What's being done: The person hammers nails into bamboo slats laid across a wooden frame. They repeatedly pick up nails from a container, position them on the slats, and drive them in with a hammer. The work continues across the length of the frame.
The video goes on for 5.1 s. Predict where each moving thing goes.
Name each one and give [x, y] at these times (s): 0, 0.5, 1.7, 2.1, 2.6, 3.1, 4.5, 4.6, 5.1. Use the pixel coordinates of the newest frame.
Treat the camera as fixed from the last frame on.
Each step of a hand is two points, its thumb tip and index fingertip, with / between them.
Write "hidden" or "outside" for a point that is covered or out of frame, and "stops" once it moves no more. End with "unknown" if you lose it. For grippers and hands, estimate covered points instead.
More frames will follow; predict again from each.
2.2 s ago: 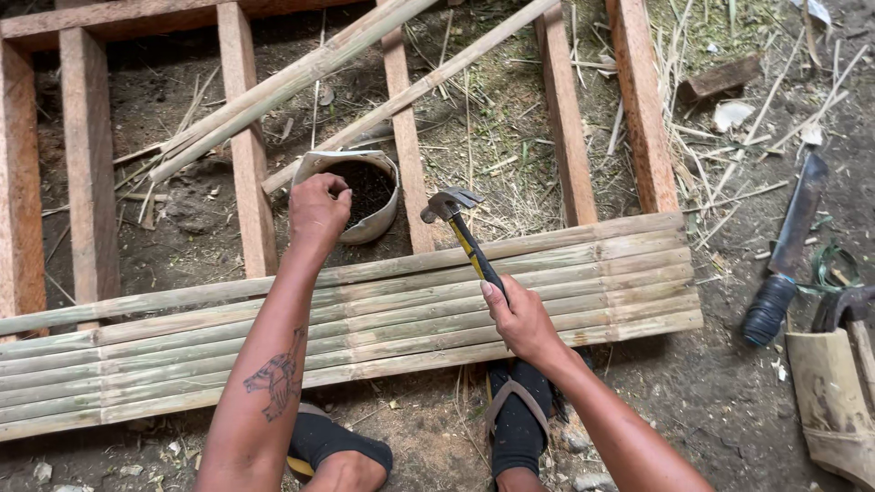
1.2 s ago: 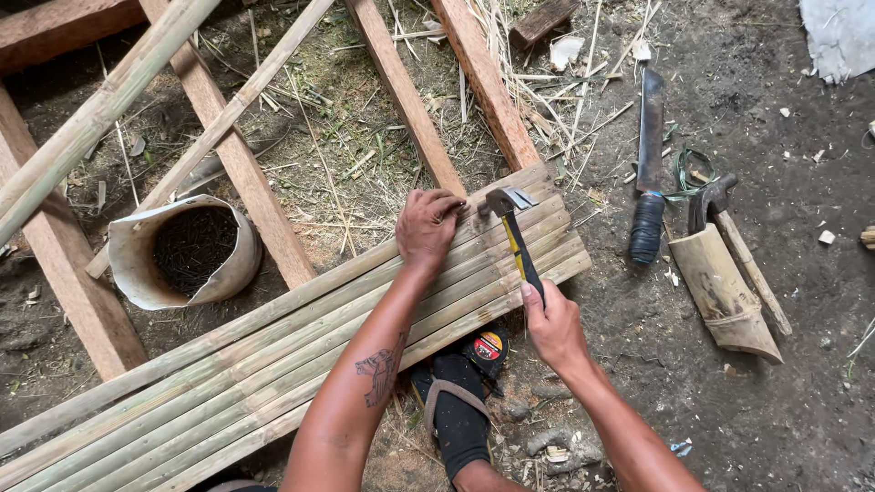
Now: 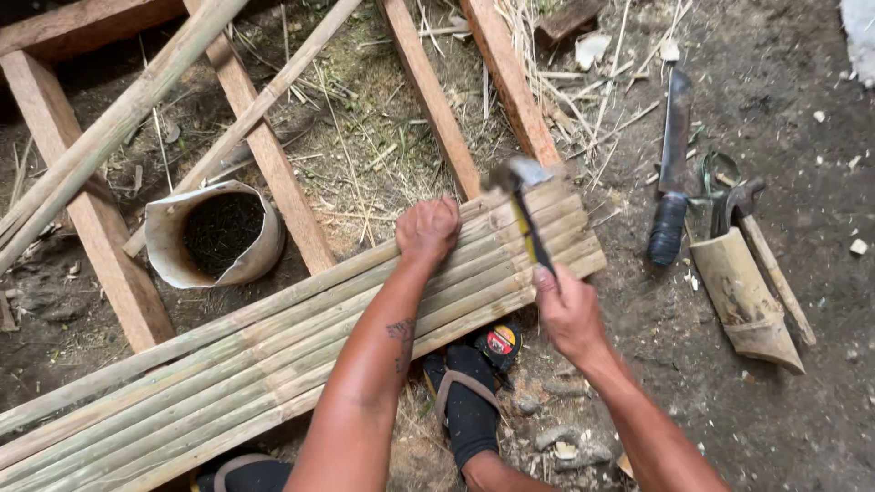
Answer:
claw hammer with yellow and black handle: [529, 228] [538, 233] [344, 254] [366, 259] [395, 290] [387, 296] [455, 296] [386, 286] [382, 258]
long greenish bamboo slat: [287, 297] [287, 297] [287, 297] [287, 297] [287, 297] [287, 297] [247, 305] [244, 306] [232, 307]
left hand: [445, 194]/[439, 223] [446, 196]/[442, 230] [260, 242]/[252, 227] [258, 233]/[268, 224] [317, 270]/[321, 261] [332, 269]/[332, 269] [320, 277]/[314, 282] [319, 277]/[312, 281] [313, 275]/[307, 282]
right hand: [534, 264]/[533, 285] [547, 293]/[548, 285] [367, 284]/[389, 294] [393, 297]/[414, 303] [421, 323]/[442, 324] [404, 335]/[421, 336] [433, 333]/[420, 320] [397, 311]/[410, 305] [403, 298]/[422, 299]

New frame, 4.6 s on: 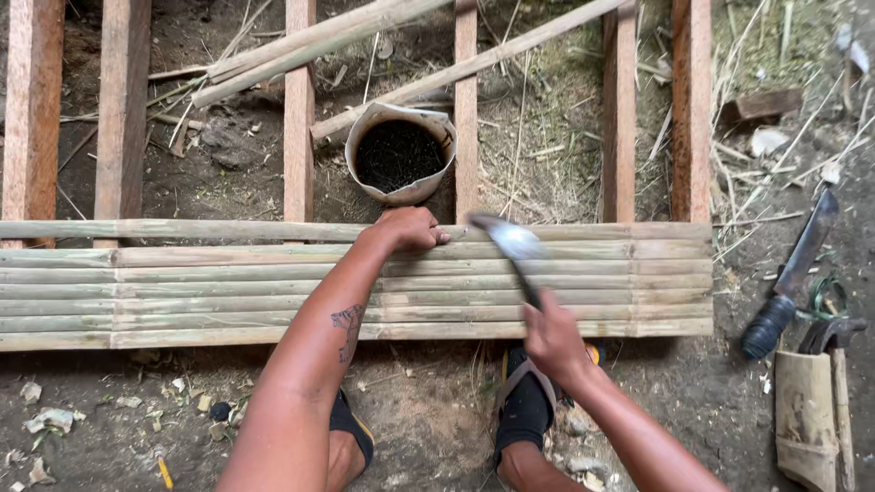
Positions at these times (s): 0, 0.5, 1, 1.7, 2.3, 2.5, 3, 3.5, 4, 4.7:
claw hammer with yellow and black handle: [522, 276] [522, 251] [499, 259] [407, 270] [334, 274] [306, 267] [287, 260] [325, 273] [261, 260] [293, 274]
long greenish bamboo slat: [342, 231] [343, 229] [139, 244] [139, 244] [139, 244] [139, 244] [139, 244] [143, 243] [128, 237] [155, 245]
left hand: [449, 239]/[434, 240] [446, 236]/[433, 239] [421, 178]/[415, 166] [312, 185]/[320, 178] [271, 231]/[275, 227] [276, 234]/[279, 229] [256, 222]/[269, 219] [236, 204]/[231, 222] [228, 212]/[233, 230] [234, 214]/[237, 238]
right hand: [526, 302]/[533, 303] [527, 293]/[537, 302] [509, 289]/[521, 298] [434, 289]/[469, 297] [348, 313]/[363, 328] [320, 317]/[337, 330] [286, 311]/[306, 324] [335, 304]/[346, 325] [272, 296]/[302, 306] [302, 315]/[326, 298]

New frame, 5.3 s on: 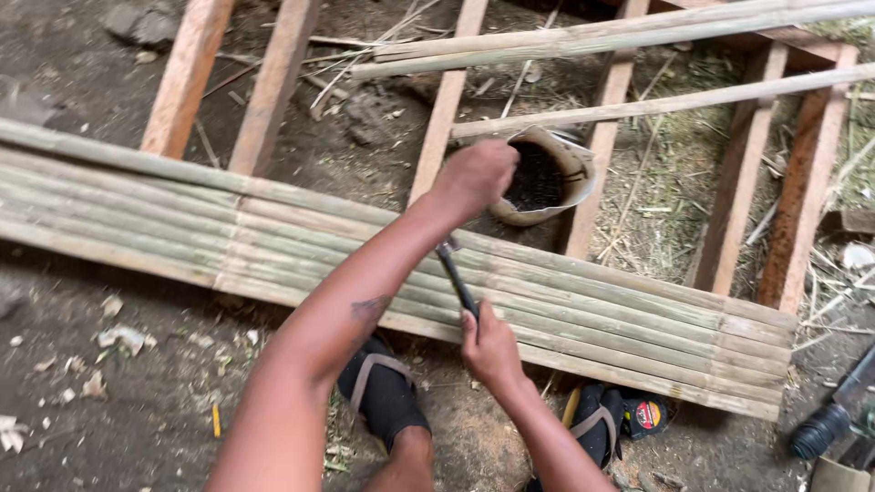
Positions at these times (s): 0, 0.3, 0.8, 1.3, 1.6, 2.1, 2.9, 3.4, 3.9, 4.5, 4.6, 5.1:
claw hammer with yellow and black handle: [455, 280] [468, 293] [469, 277] [455, 283] [416, 254] [288, 212] [269, 193] [307, 180] [263, 202] [448, 258] [421, 223] [410, 229]
long greenish bamboo slat: [335, 205] [335, 205] [335, 205] [335, 205] [335, 205] [335, 205] [335, 205] [286, 181] [284, 178] [322, 210] stops
left hand: [506, 170]/[503, 171] [528, 183]/[530, 185] [533, 164]/[533, 159] [525, 157]/[520, 152] [351, 165]/[350, 149] [229, 184]/[228, 177] [221, 182]/[218, 166] [232, 181]/[220, 162] [227, 180]/[216, 162] [481, 166]/[498, 155] [550, 180]/[566, 179] [548, 170]/[539, 164]
right hand: [465, 313]/[477, 309] [471, 307]/[481, 308] [476, 308]/[488, 307] [461, 312]/[472, 318] [428, 294]/[446, 301] [306, 241]/[332, 243] [293, 253]/[317, 267] [294, 249]/[289, 248] [280, 234]/[312, 242] [449, 272]/[451, 293] [438, 278]/[444, 279] [436, 281]/[440, 278]

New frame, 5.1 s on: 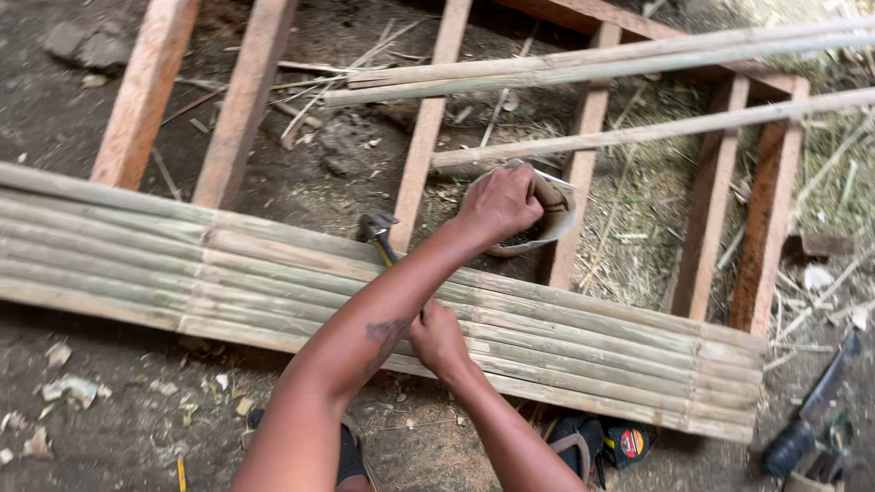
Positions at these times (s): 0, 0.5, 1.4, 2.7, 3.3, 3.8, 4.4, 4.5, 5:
claw hammer with yellow and black handle: [387, 253] [256, 226] [138, 186] [133, 183] [142, 166] [135, 174] [424, 299] [440, 314] [470, 323]
long greenish bamboo slat: [301, 238] [301, 238] [301, 238] [246, 193] [246, 187] [234, 190] [448, 284] stops
cut white plastic nail container: [526, 209] [526, 209] [526, 209] [526, 209] [526, 209] [526, 209] [526, 209] [526, 209] [521, 234]
left hand: [526, 201]/[517, 194] [33, 214]/[26, 206] [93, 182]/[95, 172] [53, 107]/[62, 128] [75, 116]/[80, 134] [55, 105]/[64, 128] [277, 188]/[233, 149] [374, 205]/[361, 165] [482, 152]/[492, 127]
right hand: [412, 307]/[416, 303] [277, 261]/[304, 260] [160, 227]/[201, 234] [162, 182]/[198, 180] [177, 193]/[206, 191] [144, 185]/[172, 177] [457, 318]/[468, 293] [479, 329]/[486, 306] [512, 276]/[514, 259]

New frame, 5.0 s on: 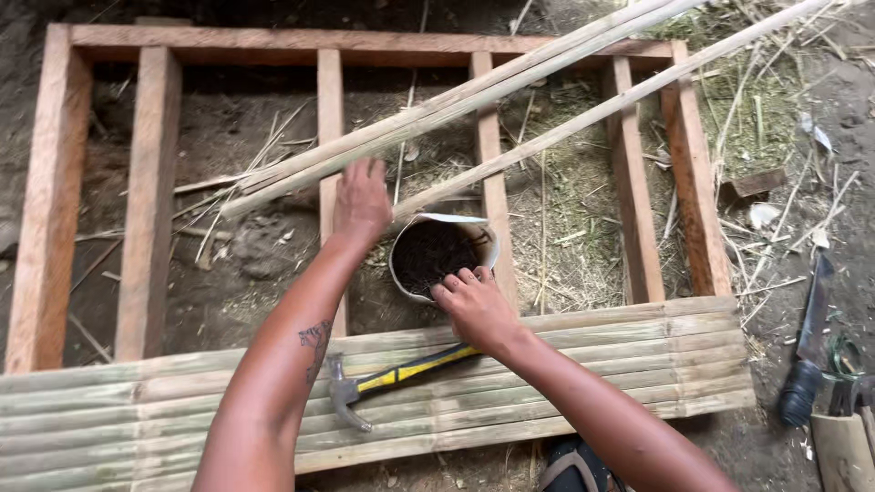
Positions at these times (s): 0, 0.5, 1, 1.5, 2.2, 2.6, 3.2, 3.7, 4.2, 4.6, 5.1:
claw hammer with yellow and black handle: [399, 373] [399, 373] [399, 373] [399, 373] [399, 373] [399, 373] [399, 373] [477, 381] [654, 355] [762, 365] [801, 339]
long greenish bamboo slat: [465, 107] [452, 136] [465, 228] [430, 263] [349, 297] [391, 321] [419, 310] [428, 271] [428, 271] [675, 337] [696, 330]
left hand: [377, 188]/[379, 160] [378, 182]/[366, 179] [244, 329]/[224, 342] [373, 308]/[365, 275] [176, 339]/[136, 300] [253, 324]/[240, 326] [382, 272]/[388, 263] [425, 249]/[426, 245] [542, 248]/[537, 243] [609, 263]/[606, 260] [614, 268]/[606, 270]
right hand: [442, 303]/[438, 286] [450, 287]/[431, 283] [605, 183]/[590, 168] [477, 234]/[478, 228] [480, 245]/[461, 252] [509, 316]/[515, 269] [485, 298]/[478, 284] [488, 386]/[493, 359] [639, 368]/[637, 367] [711, 363]/[707, 377] [754, 322]/[755, 319]

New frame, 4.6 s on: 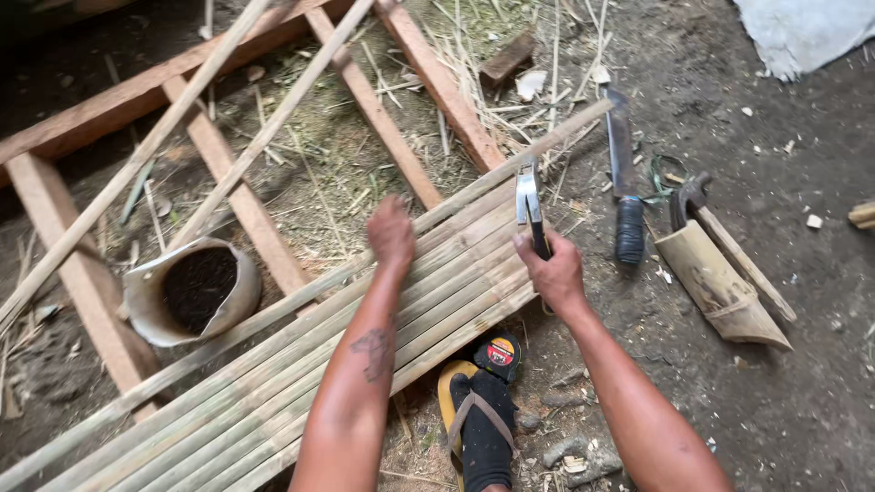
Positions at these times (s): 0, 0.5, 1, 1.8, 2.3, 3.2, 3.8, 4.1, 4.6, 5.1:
claw hammer with yellow and black handle: [535, 221] [573, 174] [527, 154] [557, 184] [572, 185] [547, 200] [539, 199] [553, 196] [420, 245] [326, 284]
long greenish bamboo slat: [355, 265] [336, 277] [332, 288] [305, 322] stops
left hand: [401, 195]/[403, 193] [394, 201]/[395, 205] [389, 219]/[391, 229] [501, 177]/[498, 171] [504, 185]/[505, 182] [490, 196]/[500, 168] [502, 201]/[486, 194] [499, 201]/[482, 199] [298, 259]/[289, 243] [220, 267]/[217, 264]
right hand: [514, 239]/[525, 252] [549, 175]/[552, 171] [512, 182]/[521, 185] [550, 194]/[548, 189] [564, 217]/[567, 189] [547, 232]/[556, 244] [545, 226]/[556, 237] [557, 235]/[560, 239] [436, 272]/[451, 286] [359, 309]/[383, 314]

